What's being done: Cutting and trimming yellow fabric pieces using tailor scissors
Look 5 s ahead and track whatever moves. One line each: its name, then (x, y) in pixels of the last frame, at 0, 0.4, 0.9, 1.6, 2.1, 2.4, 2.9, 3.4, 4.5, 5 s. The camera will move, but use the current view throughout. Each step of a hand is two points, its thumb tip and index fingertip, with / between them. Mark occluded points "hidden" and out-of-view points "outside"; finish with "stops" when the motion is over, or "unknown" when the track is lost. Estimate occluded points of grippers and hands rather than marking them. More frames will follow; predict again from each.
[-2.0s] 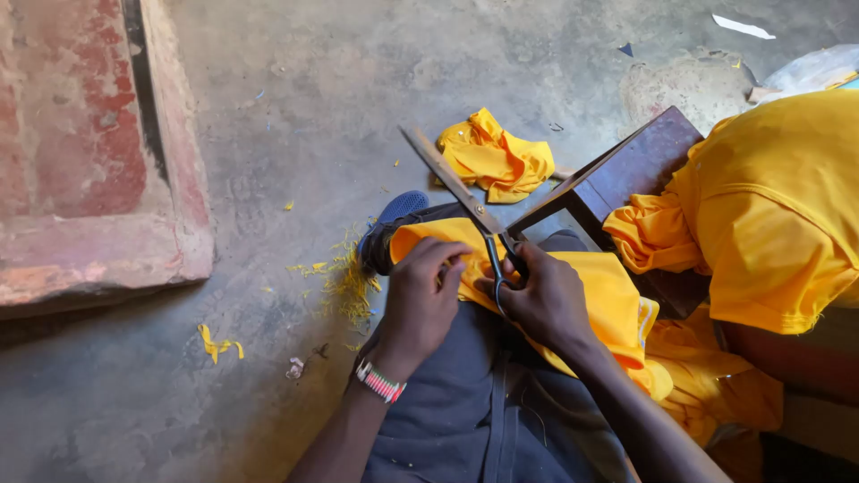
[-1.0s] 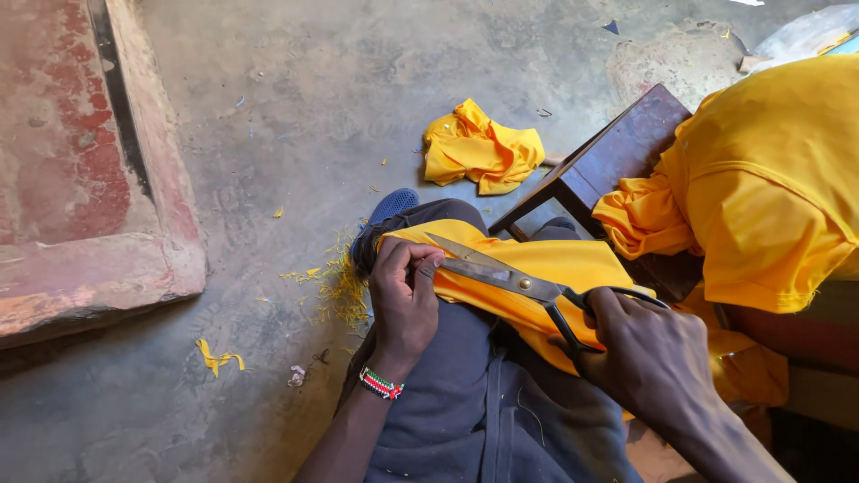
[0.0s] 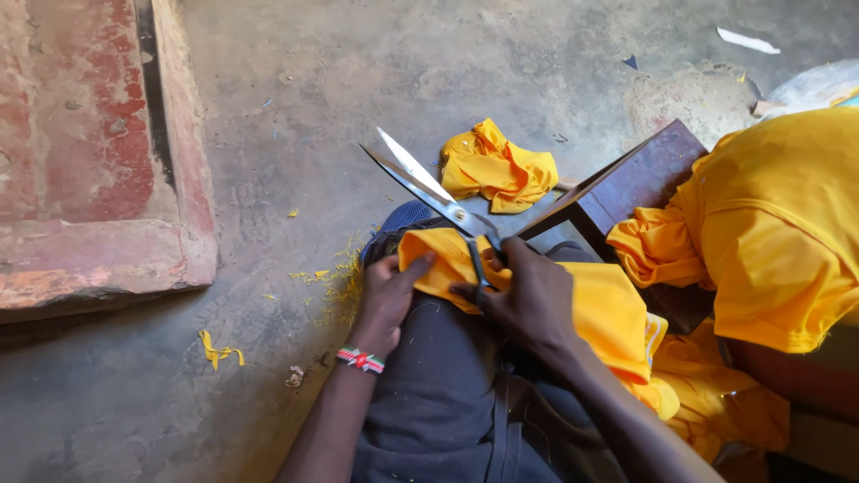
large black-handled tailor scissors: (459, 216) (719, 157) outside (733, 223) (546, 253) (508, 266) (569, 324) (533, 322) (648, 279) outside
yellow shirt with blue-striped sleeve: (584, 302) (581, 285) (620, 326) (614, 321) (545, 318) (563, 305) (546, 330) (551, 315) (614, 374) (763, 361)
left hand: (441, 250)/(427, 255) (437, 256)/(450, 221) (440, 214)/(440, 197) (531, 237)/(551, 228) (409, 294)/(420, 256) (457, 299)/(468, 274) (444, 295)/(445, 299) (446, 304)/(447, 304) outside (645, 311)/(681, 288)
right hand: (470, 289)/(499, 264) (695, 245)/(715, 240) (796, 391)/(827, 390) (648, 292)/(675, 291) (533, 329)/(556, 321) (505, 338)/(532, 329) (615, 398)/(643, 380) (593, 393)/(606, 349) (609, 343)/(611, 340) (829, 342)/(828, 316)

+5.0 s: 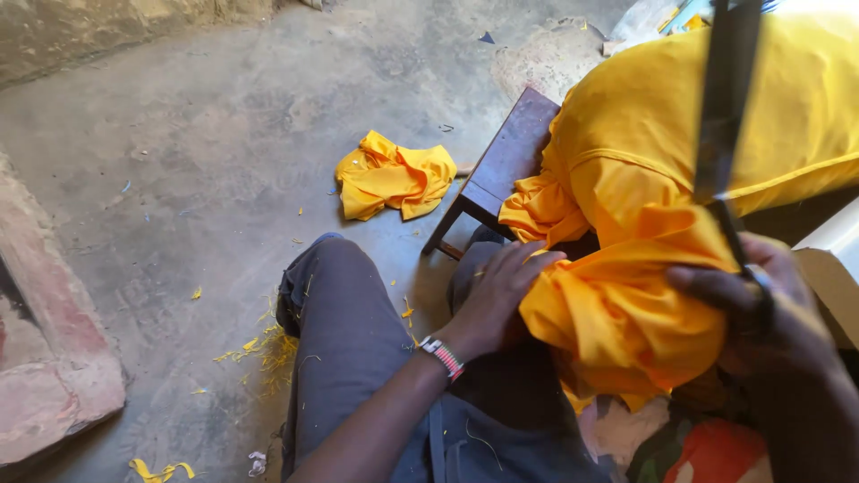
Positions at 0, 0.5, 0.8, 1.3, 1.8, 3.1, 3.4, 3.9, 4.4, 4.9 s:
large black-handled tailor scissors: (715, 181) (609, 251) (566, 279) (450, 290) (529, 276) (341, 283) (341, 280) (342, 278) (338, 282) (435, 338)
yellow shirt with blue-striped sleeve: (631, 309) (507, 292) (430, 329) (413, 320) (429, 316) (468, 324) (459, 328) (467, 325) (470, 326) (437, 340)
left hand: (531, 292)/(552, 260) (373, 298)/(376, 297) (277, 361)/(288, 353) (330, 301)/(308, 290) (303, 291)/(289, 307) (312, 333)/(317, 313) (311, 377)/(303, 356) (316, 370)/(323, 369) (318, 368)/(324, 368) (310, 371)/(314, 370)

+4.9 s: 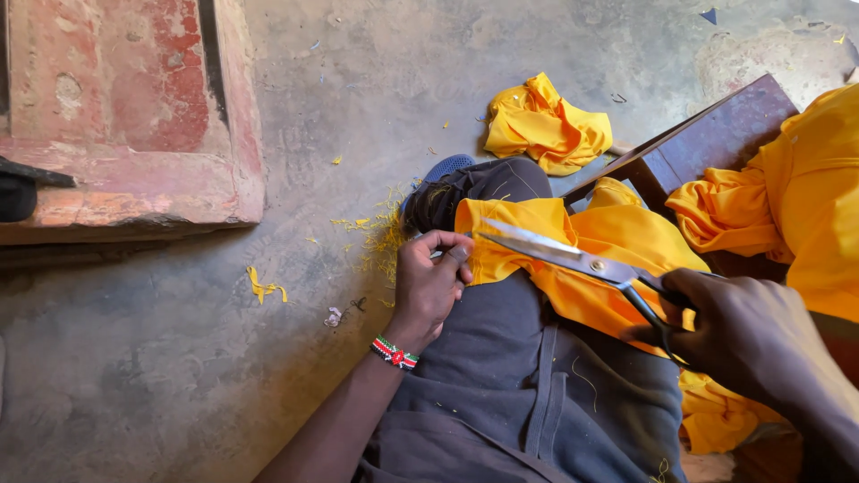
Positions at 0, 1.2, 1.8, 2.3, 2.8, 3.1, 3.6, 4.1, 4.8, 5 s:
large black-handled tailor scissors: (596, 266) (599, 268) (581, 272) (631, 261) (630, 260) (607, 254) (571, 252) (594, 232) (598, 223) (593, 225)
yellow shirt with blue-striped sleeve: (604, 266) (609, 287) (603, 288) (605, 284) (612, 283) (608, 283) (598, 277) (593, 272) (590, 277) (586, 277)
left hand: (471, 244)/(473, 244) (463, 239)/(466, 253) (463, 246)/(470, 256) (485, 247)/(482, 231) (492, 227)/(493, 231) (485, 222)/(486, 227) (486, 222)/(483, 220) (419, 216)/(413, 206) (481, 237)/(484, 241) (416, 229)/(422, 220)
right hand: (636, 332)/(684, 322) (644, 341)/(698, 312) (631, 346)/(687, 306) (679, 334)/(742, 304) (680, 327)/(746, 316) (653, 329)/(703, 296) (611, 320)/(657, 285) (618, 299)/(681, 290) (610, 293)/(675, 297) (606, 294)/(669, 298)

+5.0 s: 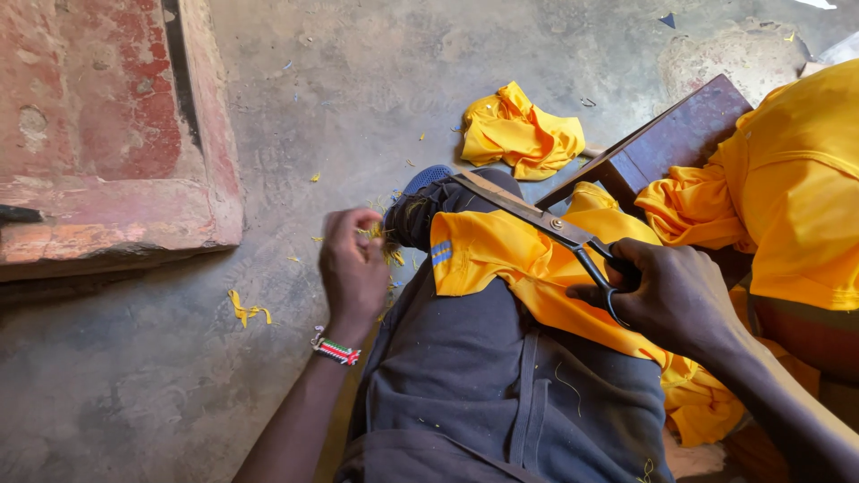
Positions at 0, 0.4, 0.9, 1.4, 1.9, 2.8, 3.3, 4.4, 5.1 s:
large black-handled tailor scissors: (556, 224) (538, 233) (567, 273) (565, 272) (564, 233) (545, 152) (538, 155) (542, 159) (540, 185)
yellow shirt with blue-striped sleeve: (553, 275) (544, 269) (573, 271) (574, 271) (558, 270) (565, 282) (573, 278) (567, 275) (577, 274)
left hand: (385, 238)/(391, 229) (453, 265)/(458, 261) (437, 247)/(444, 254) (438, 243)/(447, 245) (392, 242)/(377, 226) (482, 232)/(502, 197) (480, 210)/(488, 222) (491, 222)/(497, 215) (486, 204)/(492, 210)
right hand: (572, 290)/(632, 290) (564, 292)/(620, 290) (610, 336)/(661, 314) (609, 337)/(661, 307) (588, 302)/(667, 290) (519, 228)/(544, 226) (518, 232)/(544, 226) (524, 214)/(541, 214) (534, 238)/(553, 236)

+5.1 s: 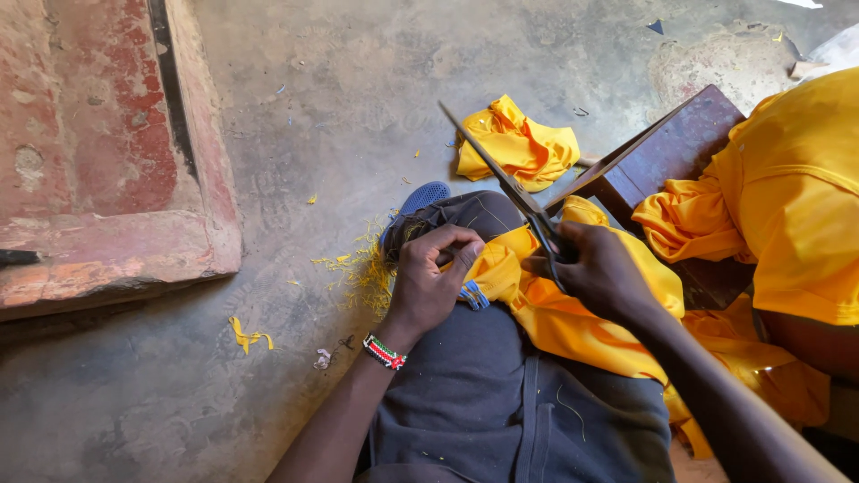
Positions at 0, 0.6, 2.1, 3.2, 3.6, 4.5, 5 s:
large black-handled tailor scissors: (533, 216) (601, 278) (541, 184) (633, 309) (631, 304) (622, 302) (630, 296)
yellow shirt with blue-striped sleeve: (574, 306) (583, 305) (610, 299) (604, 296) (608, 289) stops
left hand: (479, 241)/(485, 247) (474, 236)/(478, 240) (488, 250)/(497, 270) (558, 274)/(532, 232) (584, 276)/(555, 217) (597, 278)/(574, 225) (589, 261)/(581, 225)
right hand: (529, 270)/(548, 266) (629, 354)/(694, 333) (514, 265)/(537, 252) (636, 386)/(697, 382) (631, 383)/(691, 376) (615, 388)/(681, 368) (625, 375)/(691, 367)

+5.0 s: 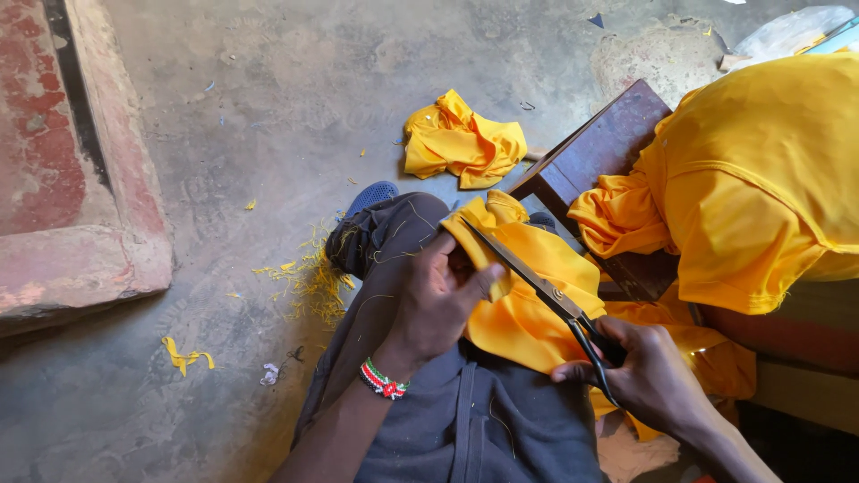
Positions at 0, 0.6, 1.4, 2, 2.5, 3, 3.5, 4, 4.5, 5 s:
large black-handled tailor scissors: (554, 295) (567, 308) (549, 301) (553, 301) (549, 308) (555, 314) (549, 302) (547, 297) (547, 306) (540, 303)
yellow shirt with blue-striped sleeve: (530, 288) (545, 279) (536, 278) (533, 280) (535, 276) stops
left hand: (502, 266)/(494, 228) (522, 286)/(494, 210) (513, 289)/(488, 242) (500, 282)/(489, 241) (513, 289)/(491, 238) (499, 282)/(493, 240) (511, 289)/(490, 235) (511, 288)/(492, 251) (510, 287)/(493, 239) (504, 287)/(482, 244)
right hand: (551, 376)/(612, 364) (556, 398)/(622, 372) (540, 389)/(606, 365) (544, 385)/(605, 371) (536, 396)/(604, 372) (545, 396)/(609, 378) (543, 383)/(604, 369) (544, 379)/(592, 371) (540, 392)/(604, 377) (536, 385)/(601, 373)

